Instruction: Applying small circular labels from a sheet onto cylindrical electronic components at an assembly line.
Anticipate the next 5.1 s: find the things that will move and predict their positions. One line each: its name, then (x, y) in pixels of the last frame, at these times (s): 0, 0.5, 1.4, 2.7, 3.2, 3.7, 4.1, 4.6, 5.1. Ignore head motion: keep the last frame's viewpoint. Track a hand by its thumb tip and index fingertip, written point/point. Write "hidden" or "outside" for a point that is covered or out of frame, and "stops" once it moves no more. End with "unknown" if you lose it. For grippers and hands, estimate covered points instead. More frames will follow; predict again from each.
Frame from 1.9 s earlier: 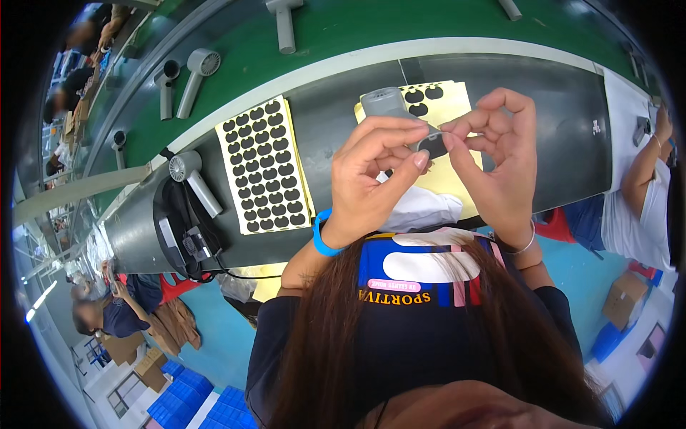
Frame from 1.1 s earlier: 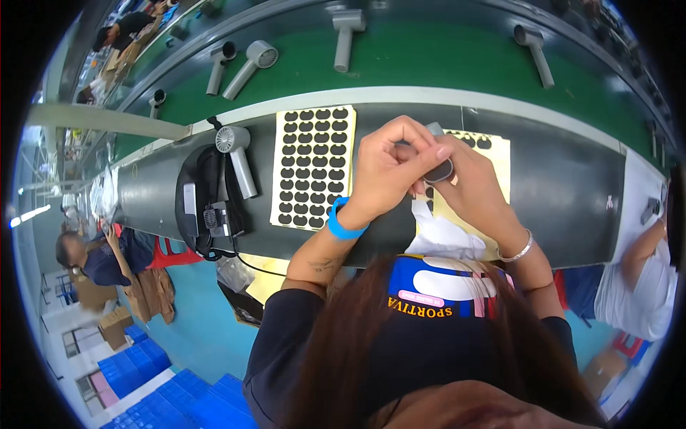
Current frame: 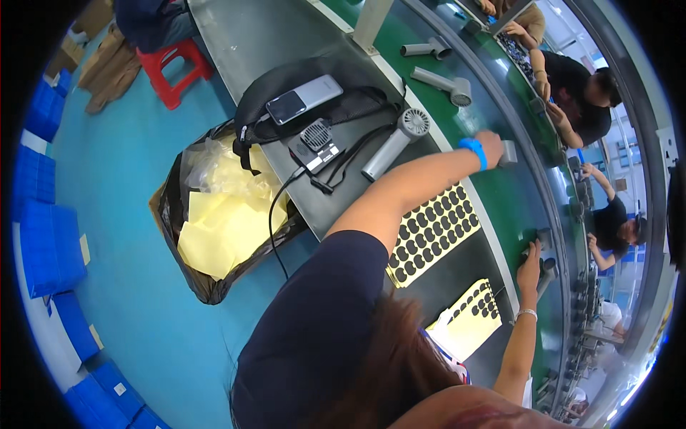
gray handheld fan: (540, 239) (541, 230) (551, 249) stops
gray handheld fan: (506, 153) (445, 58) (538, 150) (467, 309) (464, 314) (506, 324) (500, 329) (496, 315) (498, 321)
gray handheld fan: (444, 85) (444, 85) (538, 170) (506, 383) stops
black round sticker: hidden hidden hidden hidden (487, 305) (506, 344) (496, 348) (498, 350) (493, 345)
left hand: (492, 153)/(490, 148) (426, 91)/(435, 80) (512, 177)/(509, 153) (501, 298)/(496, 292) (494, 301)/(488, 298) (510, 328)/(518, 313) (481, 334)/(501, 330) (482, 323)/(505, 308) (476, 334)/(497, 324)
right hand: (529, 265)/(532, 242) (525, 258)/(529, 237) (519, 281)/(515, 268) (488, 327)/(491, 324) (485, 309)/(490, 309) (507, 348)/(515, 345) (498, 353)/(518, 349) (498, 355)/(514, 352) (495, 351)/(509, 349)

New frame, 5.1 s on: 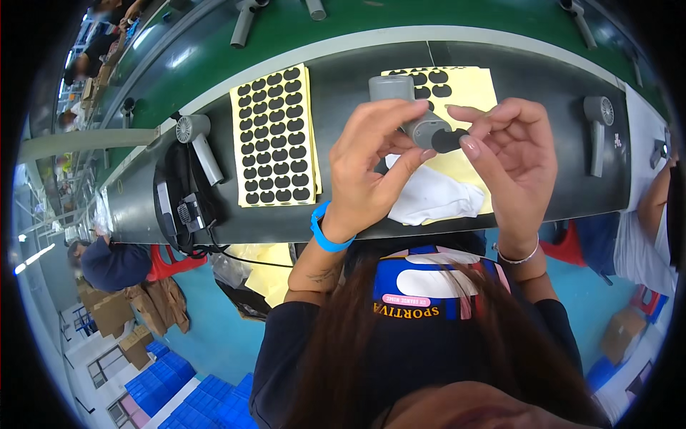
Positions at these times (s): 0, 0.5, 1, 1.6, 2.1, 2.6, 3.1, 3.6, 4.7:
gray handheld fan: (407, 107) (405, 105) (409, 103) (409, 101) (409, 102) (409, 105) (398, 110) (377, 103) outside
black round sticker: (448, 140) (436, 143) (438, 141) (436, 142) (437, 144) (437, 147) (425, 149) (403, 125) hidden
left hand: (423, 150)/(418, 109) (427, 159)/(424, 121) (427, 156)/(424, 119) (424, 157)/(425, 122) (425, 154)/(425, 126) (426, 161)/(425, 133) (414, 157)/(415, 132) (388, 134)/(376, 110) unknown
right hand: (466, 141)/(490, 109) (457, 145)/(480, 112) (460, 142)/(482, 108) (456, 143)/(481, 108) (455, 145)/(478, 109) (455, 143)/(480, 107) (460, 135)/(484, 92) (398, 141)/(373, 97) (443, 96)/(450, 86)

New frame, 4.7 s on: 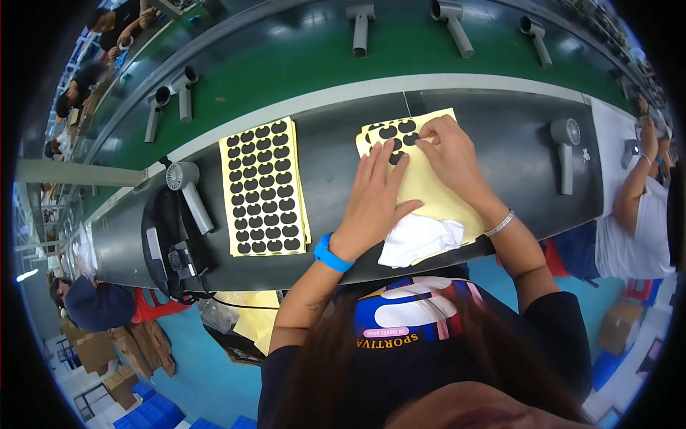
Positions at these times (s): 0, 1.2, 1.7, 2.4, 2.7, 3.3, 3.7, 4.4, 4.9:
gray handheld fan: (184, 93) (200, 94) (403, 172) (411, 175) (412, 174) (416, 173) (396, 97) (316, 25) (290, 38)
gray handheld fan: (454, 26) (454, 26) (454, 26) (454, 26) (454, 26) (454, 26) (454, 26) (454, 26) (316, 104)
black round sticker: (411, 139) (443, 152) (438, 208) (443, 217) (446, 215) (447, 212) hidden hidden hidden
right hand: (418, 144)/(424, 134) (455, 155)/(457, 149) (452, 210)/(475, 177) (459, 215)/(481, 186) (461, 213)/(482, 184) (462, 209)/(485, 177) (441, 174)/(463, 140) (413, 132)/(419, 123) (413, 123)/(416, 122)

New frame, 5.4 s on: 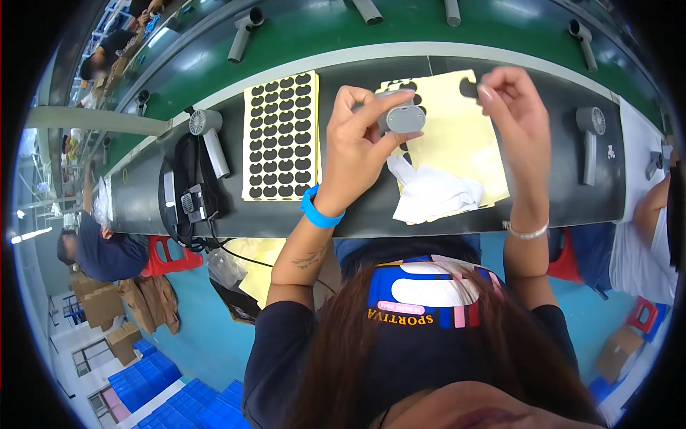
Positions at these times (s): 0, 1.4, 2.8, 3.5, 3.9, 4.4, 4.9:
gray handheld fan: (400, 114) hidden (398, 113) outside (372, 2) stops
gray handheld fan: (452, 12) (452, 12) (452, 12) (452, 12) outside (370, 19) (394, 90)
black round sticker: (469, 89) (432, 145) (430, 150) hidden hidden hidden hidden
black round sticker: hidden hidden hidden (415, 114) (413, 115) (432, 100) (463, 119)
right hand: (477, 92)/(484, 80) (451, 150)/(471, 116) (448, 147)/(468, 111) (426, 115)/(429, 108) (424, 116)/(430, 110) (440, 103)/(444, 103) (477, 127)/(494, 100)

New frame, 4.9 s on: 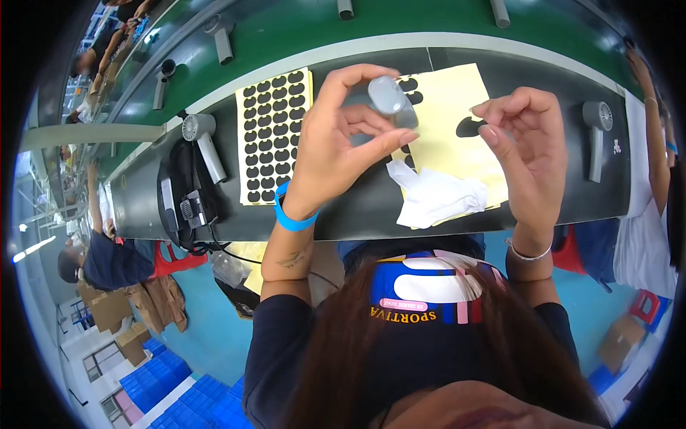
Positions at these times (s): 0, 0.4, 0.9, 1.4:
gray handheld fan: (392, 102) (393, 100) (407, 104) (411, 102)
black round sticker: (469, 128) (436, 140) stops
left hand: (406, 131)/(389, 74) (409, 149)/(400, 107) (428, 164)/(424, 111) (425, 156)/(431, 115)
right hand: (483, 130)/(502, 102) (455, 144)/(479, 113) stops

